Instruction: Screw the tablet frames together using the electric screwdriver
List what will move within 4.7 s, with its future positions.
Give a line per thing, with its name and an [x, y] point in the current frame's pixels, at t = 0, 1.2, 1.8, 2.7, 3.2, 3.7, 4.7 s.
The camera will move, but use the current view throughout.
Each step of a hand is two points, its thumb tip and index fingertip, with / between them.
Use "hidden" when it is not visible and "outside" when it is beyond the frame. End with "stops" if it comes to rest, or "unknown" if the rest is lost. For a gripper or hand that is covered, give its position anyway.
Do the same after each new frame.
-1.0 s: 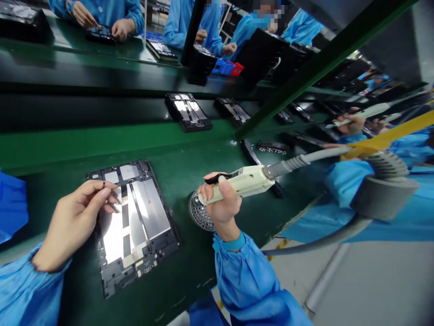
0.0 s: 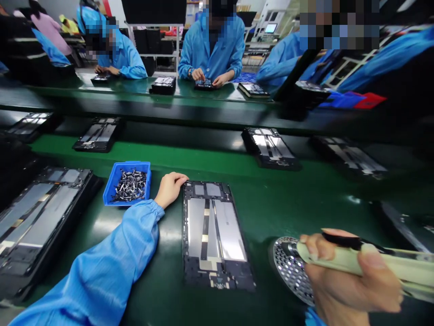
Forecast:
cream electric screwdriver: [373, 265] [200, 153] [227, 154] outside [418, 255] [393, 246] [381, 247]
black and silver tablet frame: [215, 234] [215, 234] [215, 234] [180, 136] [168, 135] stops
black and silver tablet frame: [270, 147] [270, 147] [270, 147] [270, 147] [235, 137] hidden [233, 236]
left hand: [183, 179]/[188, 180] [185, 183]/[190, 184] [181, 177]/[184, 180] [193, 155]/[196, 146] [230, 141]/[221, 142] unknown
right hand: [368, 244]/[329, 237] [184, 149]/[184, 158] [207, 143]/[200, 154] outside/[388, 233] [373, 231]/[349, 233] [349, 223]/[336, 232] [343, 224]/[328, 231]

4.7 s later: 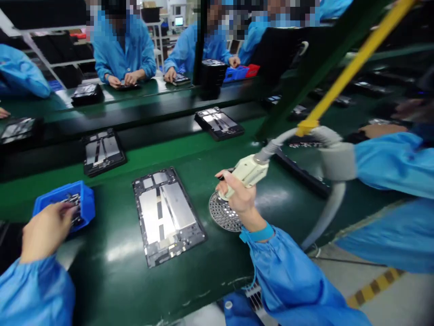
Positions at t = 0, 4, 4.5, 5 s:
cream electric screwdriver: [244, 176] hidden [163, 153] [131, 149]
small metal bracket: hidden [130, 186] [139, 185] [142, 184]
left hand: [78, 211]/[84, 211] [129, 181]/[130, 179] [141, 182]/[140, 184] [141, 181]/[144, 183]

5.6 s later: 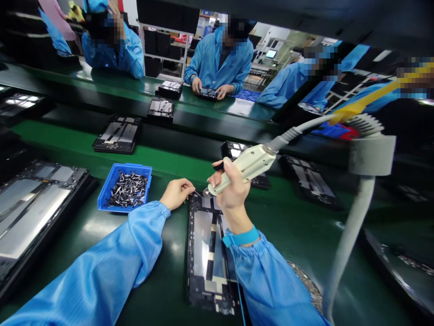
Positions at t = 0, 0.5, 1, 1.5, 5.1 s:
cream electric screwdriver: [244, 168] [241, 168] [231, 167] [220, 167] [413, 310]
right hand: [224, 159]/[217, 169] [221, 159]/[215, 168] [211, 160]/[206, 167] [201, 161]/[199, 171] [364, 281]/[342, 289]

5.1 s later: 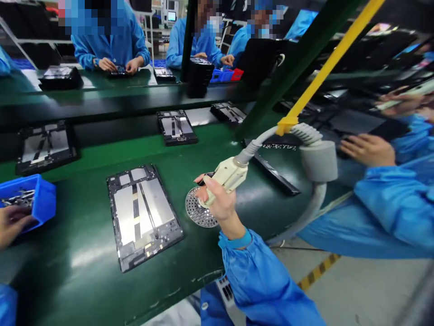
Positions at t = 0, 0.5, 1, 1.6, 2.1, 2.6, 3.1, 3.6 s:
cream electric screwdriver: [226, 178] [224, 182] [224, 186] [145, 235] [171, 236] [237, 183] [230, 181] [227, 181]
small metal bracket: hidden hidden hidden hidden [152, 206] [150, 206] [133, 197] [98, 178]
right hand: [203, 177]/[204, 190] [204, 179]/[200, 185] [201, 185]/[193, 187] [125, 244]/[129, 242] [139, 251]/[142, 239] [215, 178]/[209, 183] [208, 175]/[205, 183] [203, 178]/[201, 185]

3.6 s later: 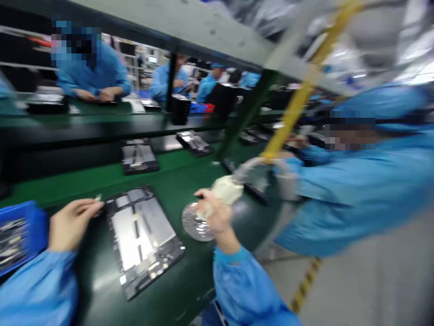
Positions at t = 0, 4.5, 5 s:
black and silver tablet frame: [139, 156] hidden [147, 236]
right hand: [205, 192]/[201, 199] [209, 189]/[210, 202] [204, 189]/[205, 202]

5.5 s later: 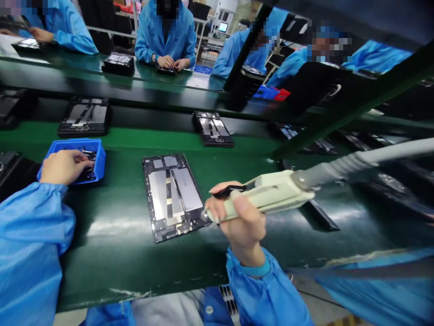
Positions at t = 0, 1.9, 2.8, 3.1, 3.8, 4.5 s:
cream electric screwdriver: [261, 197] [296, 181] [264, 174] [260, 175] [270, 176] [260, 174]
small metal bracket: hidden [176, 163] [162, 147] [160, 147] [151, 155] [148, 155]
right hand: [239, 190]/[221, 192] [267, 167]/[252, 173] [243, 165]/[237, 178] [239, 166]/[235, 178] [251, 166]/[238, 172] [242, 164]/[237, 181]

